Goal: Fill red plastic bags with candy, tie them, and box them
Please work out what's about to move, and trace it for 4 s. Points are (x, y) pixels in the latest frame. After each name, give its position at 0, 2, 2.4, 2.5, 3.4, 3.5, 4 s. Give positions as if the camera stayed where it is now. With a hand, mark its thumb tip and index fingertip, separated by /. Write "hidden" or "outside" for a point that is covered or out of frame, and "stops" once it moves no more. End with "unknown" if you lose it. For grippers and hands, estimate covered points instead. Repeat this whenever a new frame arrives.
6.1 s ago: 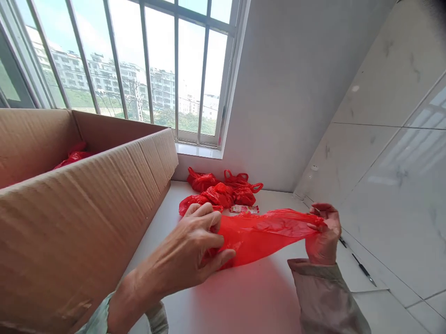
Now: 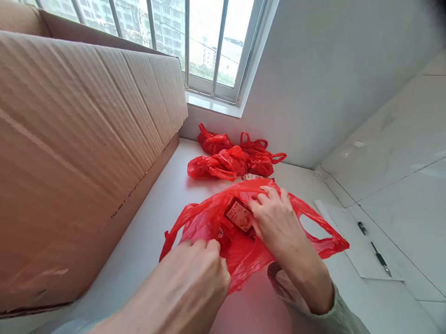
red plastic bag: (240, 237) (273, 239) (265, 232) (256, 230) (258, 210) (257, 189) (264, 179)
pink candy packet: (252, 177) (323, 155) (289, 192) (268, 210) (234, 224) (231, 210) hidden
small dark red candy box: (239, 215) (248, 219) (248, 219) (248, 219) (246, 215) (242, 206) (254, 200)
right hand: (251, 211)/(246, 216) (356, 161)/(351, 147) (325, 207)/(313, 189) (278, 206)/(268, 220) (317, 206)/(306, 196) (346, 181)/(343, 158) (378, 165)/(407, 145)

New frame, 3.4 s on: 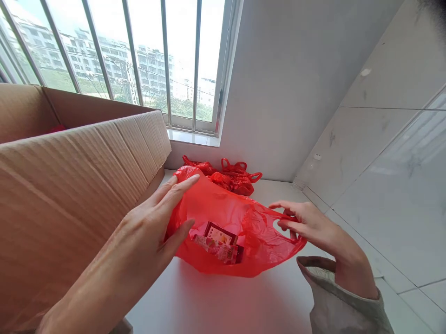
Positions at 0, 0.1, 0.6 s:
red plastic bag: (230, 230) (225, 213) (228, 204)
pink candy packet: (213, 247) (209, 234) hidden
small dark red candy box: (220, 237) (214, 229) (221, 223)
left hand: (193, 215)/(200, 175) (186, 205)/(189, 166) (177, 203)/(191, 172)
right hand: (283, 219)/(273, 212) (296, 195)/(293, 178) (309, 182)/(319, 167)

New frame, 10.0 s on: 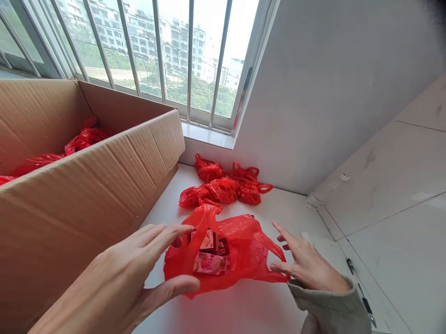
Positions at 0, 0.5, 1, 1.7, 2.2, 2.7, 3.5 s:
red plastic bag: (226, 252) (223, 253) (231, 250) (235, 246) (239, 252) (243, 258) (247, 283)
right hand: (277, 260)/(271, 225) (299, 232)/(307, 197) (307, 232)/(308, 218) (306, 240)/(294, 233) unknown

